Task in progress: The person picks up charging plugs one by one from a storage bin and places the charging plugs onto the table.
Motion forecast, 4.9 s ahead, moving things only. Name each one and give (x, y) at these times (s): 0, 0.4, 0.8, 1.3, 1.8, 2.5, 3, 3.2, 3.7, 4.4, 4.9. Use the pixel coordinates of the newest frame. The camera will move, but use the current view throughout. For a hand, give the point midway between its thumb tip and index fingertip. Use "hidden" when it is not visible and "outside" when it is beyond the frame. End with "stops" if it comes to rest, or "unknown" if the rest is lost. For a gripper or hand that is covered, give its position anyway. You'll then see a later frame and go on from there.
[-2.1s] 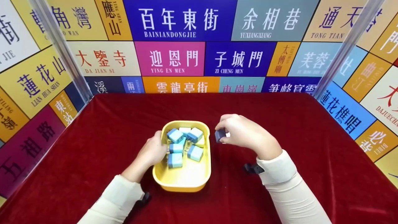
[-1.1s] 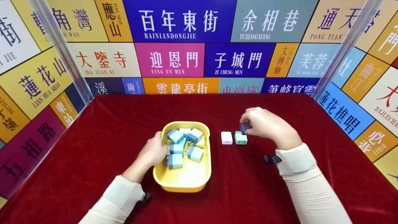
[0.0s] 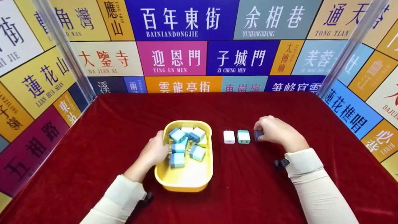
right hand: (262, 133) (263, 135) (262, 135) (262, 135) (263, 135) (262, 134) (263, 132) (261, 132) (258, 128) (251, 129) (241, 130)

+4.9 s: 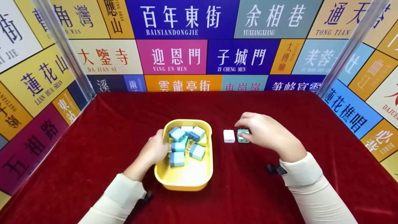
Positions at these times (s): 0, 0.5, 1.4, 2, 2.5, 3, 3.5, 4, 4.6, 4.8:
light blue two-tone charging plug: (197, 133) (197, 133) (197, 133) (197, 133) (195, 135) (195, 140) (193, 144) stops
right hand: (241, 129) (230, 132) (205, 148) (203, 135) (198, 135) (198, 135) (194, 141) (194, 143) (198, 144) (198, 144)

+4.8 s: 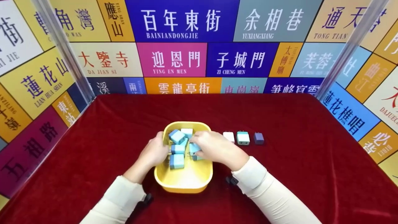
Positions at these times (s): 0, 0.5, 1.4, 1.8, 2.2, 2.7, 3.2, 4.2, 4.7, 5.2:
light blue two-tone charging plug: (194, 149) (195, 148) (213, 127) (233, 125) (248, 127) (257, 125) (264, 123) (274, 133) (273, 138) (273, 138)
right hand: (198, 146) (196, 146) (214, 125) (234, 124) (249, 126) (258, 122) (265, 119) (276, 129) (276, 135) (276, 137)

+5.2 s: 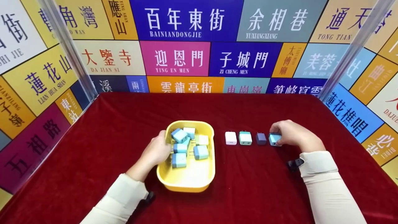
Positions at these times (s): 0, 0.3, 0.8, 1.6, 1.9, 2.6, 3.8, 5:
right hand: (278, 137) (278, 137) (278, 137) (277, 137) (277, 137) (276, 130) (261, 128) (241, 138)

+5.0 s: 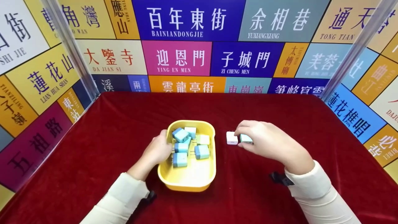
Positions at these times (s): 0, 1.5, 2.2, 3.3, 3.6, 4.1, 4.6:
light blue two-tone charging plug: (180, 160) (180, 160) (180, 160) (183, 168) (185, 169) (187, 170) (188, 172)
right hand: (242, 138) (206, 156) (189, 157) (184, 163) (188, 163) (191, 167) (192, 168)

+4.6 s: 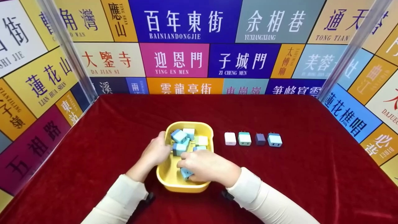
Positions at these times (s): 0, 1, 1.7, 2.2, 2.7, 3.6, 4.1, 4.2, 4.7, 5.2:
light blue two-tone charging plug: (187, 173) (194, 161) (200, 153) (206, 146) (218, 143) (245, 142) (257, 136) (258, 135) (270, 132) (282, 133)
right hand: (190, 169) (193, 160) (199, 152) (204, 144) (217, 141) (244, 139) (257, 134) (258, 134) (270, 131) (282, 131)

